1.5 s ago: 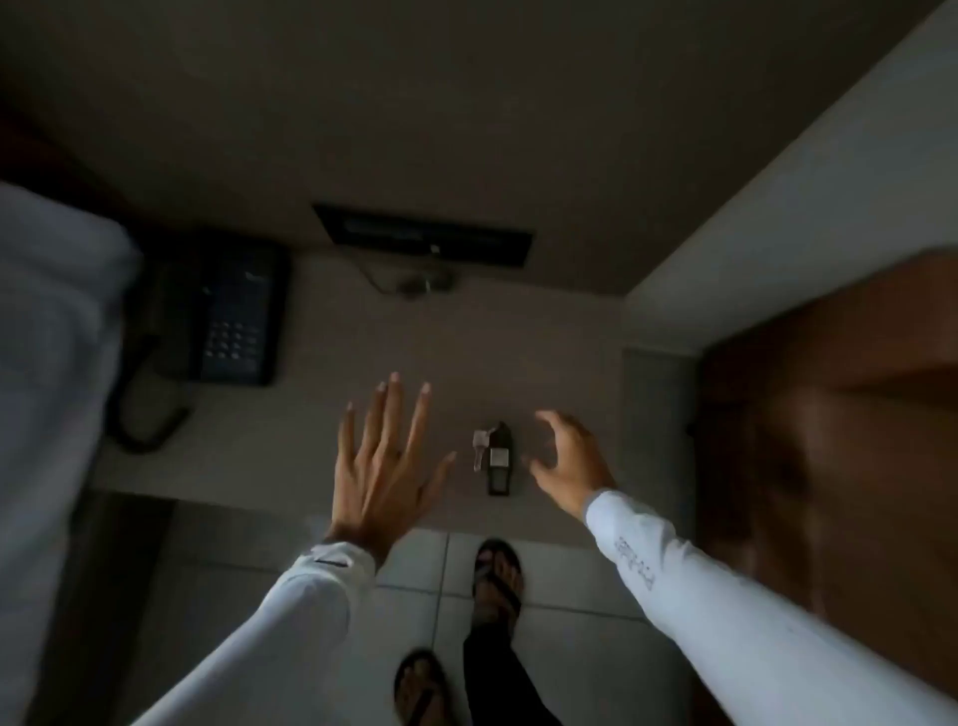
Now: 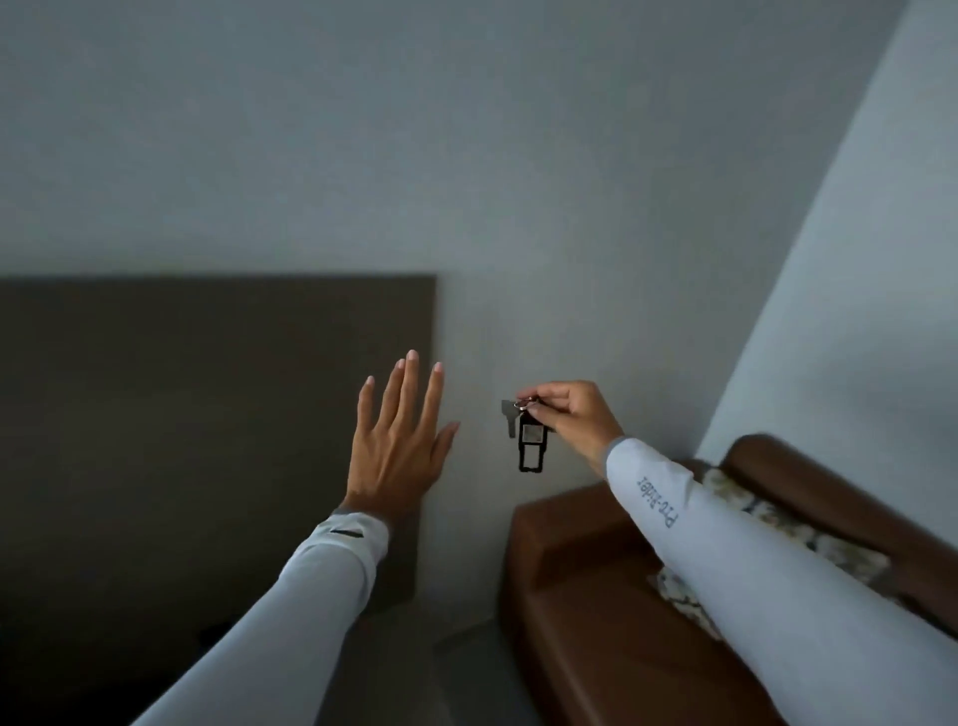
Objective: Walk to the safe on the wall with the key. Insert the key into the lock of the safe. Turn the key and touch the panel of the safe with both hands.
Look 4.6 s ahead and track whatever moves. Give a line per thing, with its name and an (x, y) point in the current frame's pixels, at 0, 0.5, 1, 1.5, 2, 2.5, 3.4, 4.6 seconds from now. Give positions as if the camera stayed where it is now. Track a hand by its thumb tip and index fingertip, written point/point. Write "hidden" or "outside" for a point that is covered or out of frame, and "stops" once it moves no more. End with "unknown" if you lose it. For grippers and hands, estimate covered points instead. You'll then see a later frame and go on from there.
keys with black fob: (528, 433) outside hidden hidden hidden hidden hidden hidden
left hand: (450, 421)/(429, 374) outside unknown
right hand: (533, 415)/(521, 404) outside unknown

